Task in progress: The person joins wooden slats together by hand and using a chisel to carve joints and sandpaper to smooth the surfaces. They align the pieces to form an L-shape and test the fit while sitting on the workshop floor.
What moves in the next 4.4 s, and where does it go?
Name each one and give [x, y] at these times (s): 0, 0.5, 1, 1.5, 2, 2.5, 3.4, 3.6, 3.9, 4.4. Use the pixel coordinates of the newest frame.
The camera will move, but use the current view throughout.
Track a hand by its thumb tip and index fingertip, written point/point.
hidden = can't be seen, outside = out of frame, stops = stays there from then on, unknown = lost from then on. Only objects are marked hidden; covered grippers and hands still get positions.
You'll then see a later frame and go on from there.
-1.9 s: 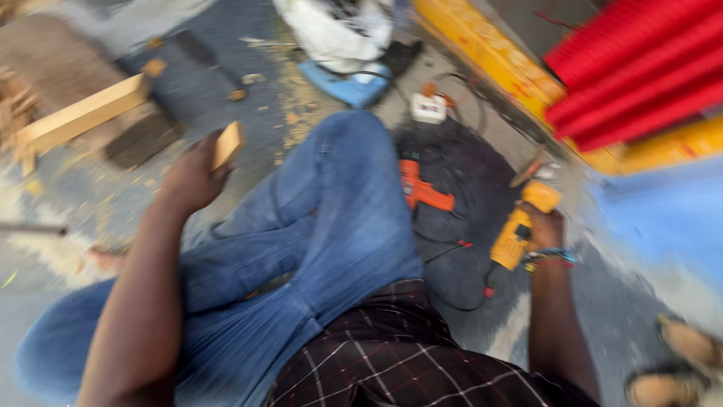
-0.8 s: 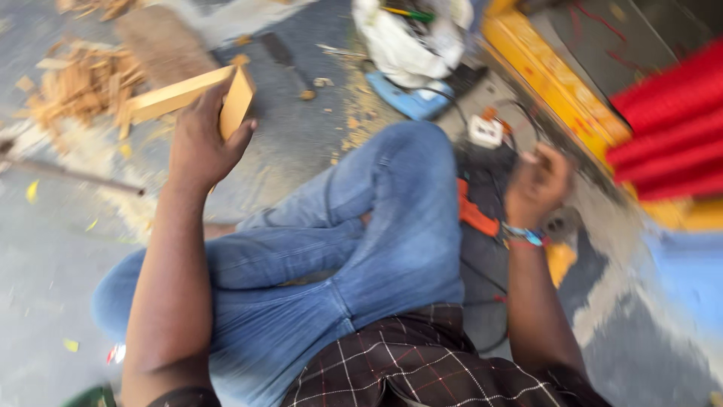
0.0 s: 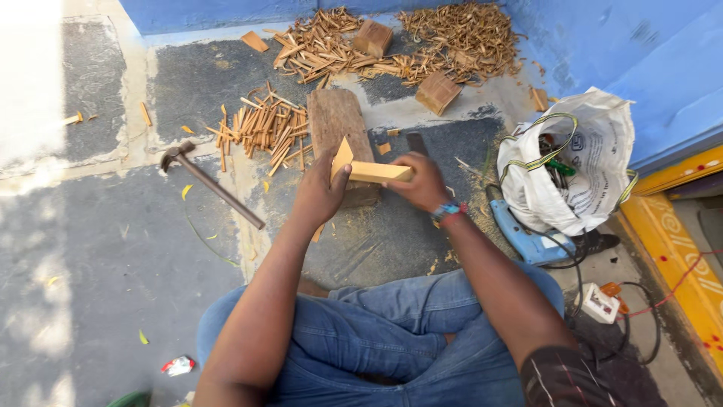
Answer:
short wooden slat: [339, 165] [360, 197] [349, 223] [347, 229] [342, 236] [343, 236] [345, 237] [344, 240] [340, 254] [339, 254]
longer wooden slat: [377, 172] [409, 216] [412, 222] [410, 222] [407, 226] [405, 225] [397, 211] [397, 215] [400, 234] [401, 236]
left hand: [347, 166]/[338, 146] [378, 194]/[370, 154] [376, 207]/[376, 175] [375, 208]/[374, 185] [374, 208]/[374, 189] [372, 202]/[370, 193] [374, 202]/[362, 187] [374, 203]/[365, 196] [369, 210]/[360, 210] [362, 211]/[360, 216]
right hand: [386, 183]/[394, 167] [406, 176]/[390, 168] [388, 200]/[383, 183] [384, 206]/[379, 188] [382, 206]/[377, 190] [376, 210]/[374, 191] [376, 213]/[374, 191] [378, 212]/[377, 194] [373, 215]/[365, 206] [373, 215]/[367, 211]

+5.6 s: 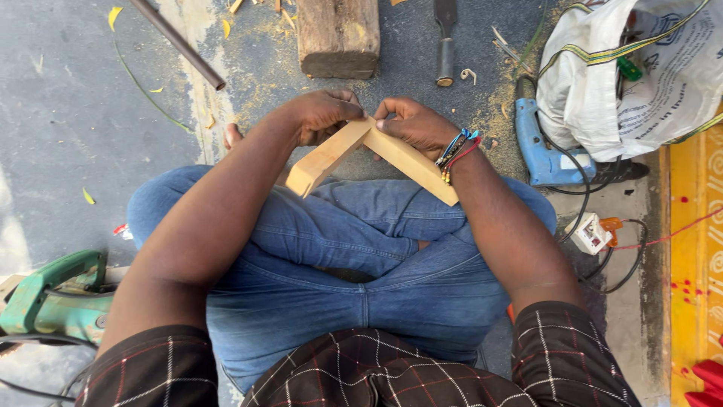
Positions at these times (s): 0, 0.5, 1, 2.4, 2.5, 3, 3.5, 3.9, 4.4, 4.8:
short wooden slat: [328, 155] [333, 142] [351, 144] [348, 105] [347, 103] [347, 102] [348, 99] [340, 84] stops
longer wooden slat: [411, 163] [412, 169] [392, 135] [394, 129] [394, 130] [393, 128] [395, 128] [390, 139] [385, 143] [386, 144]
left hand: [365, 117]/[360, 114] [364, 124]/[368, 131] [347, 121]/[346, 124] [343, 142]/[339, 118] [343, 141]/[341, 114] [343, 140]/[340, 118] [345, 139]/[342, 115] [348, 140]/[343, 124] [350, 138]/[345, 130] [350, 139]/[346, 130]
right hand: [375, 123]/[376, 124] [375, 160]/[372, 138] [353, 128]/[347, 120] [373, 138]/[367, 126] [372, 140]/[368, 125] [373, 137]/[370, 122] [373, 140]/[373, 124] [373, 149]/[365, 131] [376, 149]/[365, 137] [375, 150]/[364, 137]

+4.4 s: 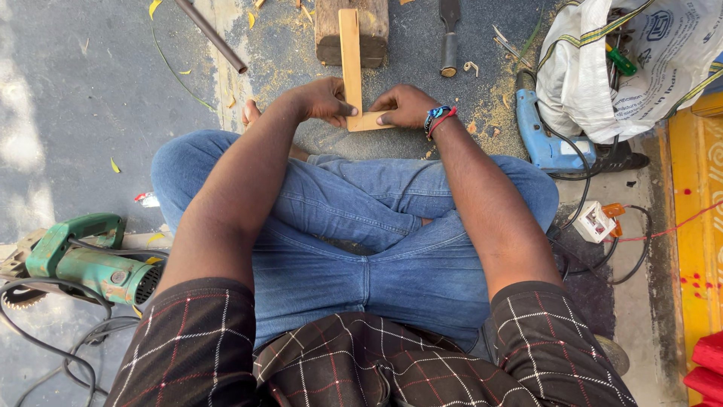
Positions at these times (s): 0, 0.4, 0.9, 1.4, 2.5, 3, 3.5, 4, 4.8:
short wooden slat: [350, 61] [349, 57] [351, 52] [352, 51] [366, 48] [366, 49] [366, 50] [367, 47] [382, 17]
longer wooden slat: [390, 119] [391, 117] [390, 116] [392, 113] [401, 108] [401, 108] [401, 108] [403, 106] [427, 90]
left hand: [357, 113]/[352, 107] [357, 110]/[354, 104] [359, 110]/[354, 101] [360, 104]/[355, 99] [371, 98]/[366, 77] [370, 95]/[365, 76] [370, 91]/[364, 80] [370, 91]/[366, 76] [374, 86]/[373, 53]
right hand: [381, 123]/[371, 113] [380, 122]/[370, 111] [382, 121]/[372, 109] [383, 119]/[374, 106] [392, 113]/[382, 98] [392, 113]/[383, 99] [392, 110]/[382, 99] [393, 109]/[385, 95] [399, 94]/[400, 70]

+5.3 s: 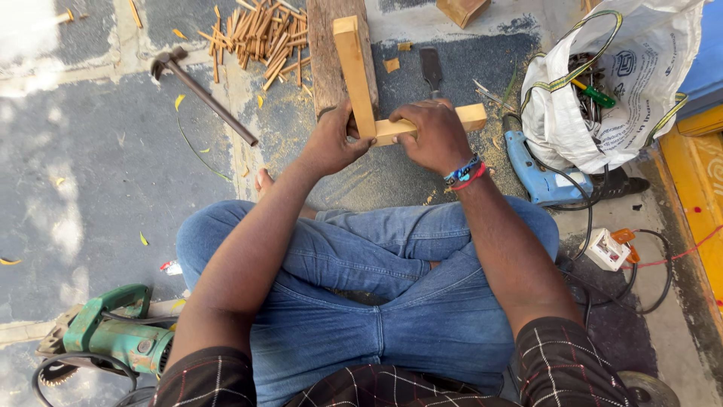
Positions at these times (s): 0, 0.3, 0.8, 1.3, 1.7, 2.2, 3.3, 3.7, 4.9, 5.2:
short wooden slat: [356, 77] [334, 64] [337, 68] [344, 65] [352, 40] [333, 37] [314, 35] [315, 52] [325, 54] [320, 58]
longer wooden slat: [427, 124] [420, 101] [418, 108] [417, 113] [446, 99] [434, 79] [376, 63] [371, 77] [374, 87] [375, 88]
flat chisel with grey handle: [433, 79] [433, 79] [433, 79] [433, 79] [433, 79] [433, 79] [433, 79] [427, 85] [404, 76] [387, 74]
left hand: [371, 141]/[363, 104] [367, 128]/[354, 105] [367, 132]/[362, 112] [367, 129]/[364, 107] [376, 123]/[371, 89] [368, 110]/[350, 77] [334, 88]/[320, 63] [328, 94]/[314, 67] [327, 103]/[315, 77] [325, 105]/[311, 67]
right hand: [397, 135]/[391, 120] [411, 110]/[419, 122] [383, 129]/[384, 120] [383, 129]/[383, 120] [396, 123]/[400, 108] [387, 117]/[384, 100] [406, 106]/[405, 112] [420, 115]/[438, 105] [413, 78]/[408, 76] [399, 72]/[385, 70]

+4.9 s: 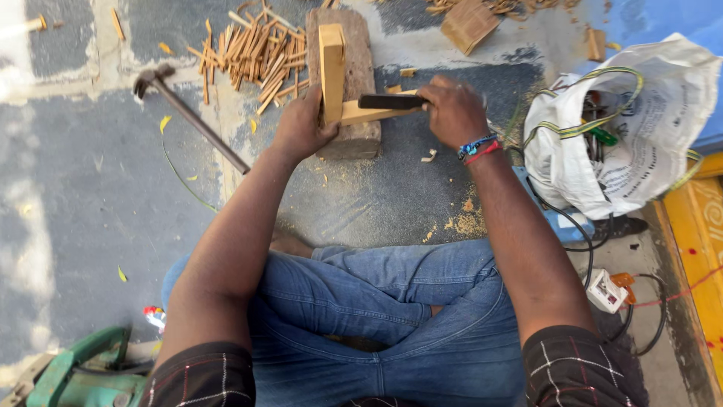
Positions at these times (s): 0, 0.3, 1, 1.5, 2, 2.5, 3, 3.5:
short wooden slat: [332, 74] [327, 78] [322, 87] [320, 98] [333, 106] [332, 92] [321, 91] [321, 99]
longer wooden slat: [384, 109] [385, 110] [383, 112] [380, 112] [386, 112] [389, 114] [377, 118] [368, 122]
flat chisel with grey handle: [418, 102] [399, 95] [397, 94] [395, 94] [391, 99] [385, 103] [371, 101] [374, 105]
right hand: [427, 103]/[421, 99] [411, 94]/[396, 92] [404, 95]/[393, 91] [404, 99]/[390, 93] [422, 106]/[410, 101] [428, 106]/[411, 102] [398, 104]/[379, 97] [380, 107]/[375, 103]

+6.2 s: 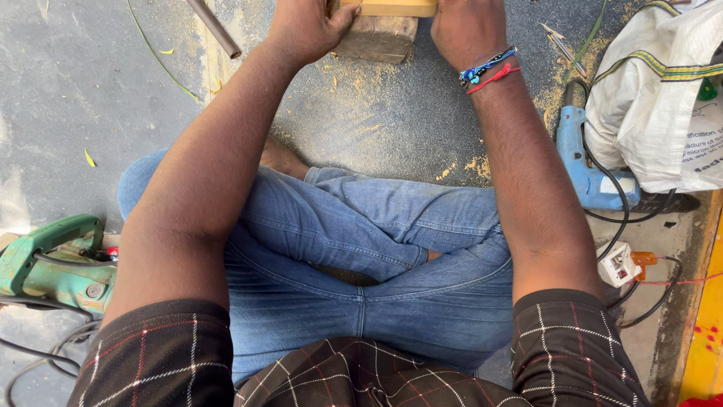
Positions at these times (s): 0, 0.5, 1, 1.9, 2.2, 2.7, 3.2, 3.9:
short wooden slat: hidden hidden hidden outside outside [470, 18] [422, 6] [415, 13]
longer wooden slat: [407, 7] hidden hidden [430, 26] [513, 58] [556, 120] [528, 93] [511, 93]
flat chisel with grey handle: hidden hidden hidden [592, 133] [588, 220] stops

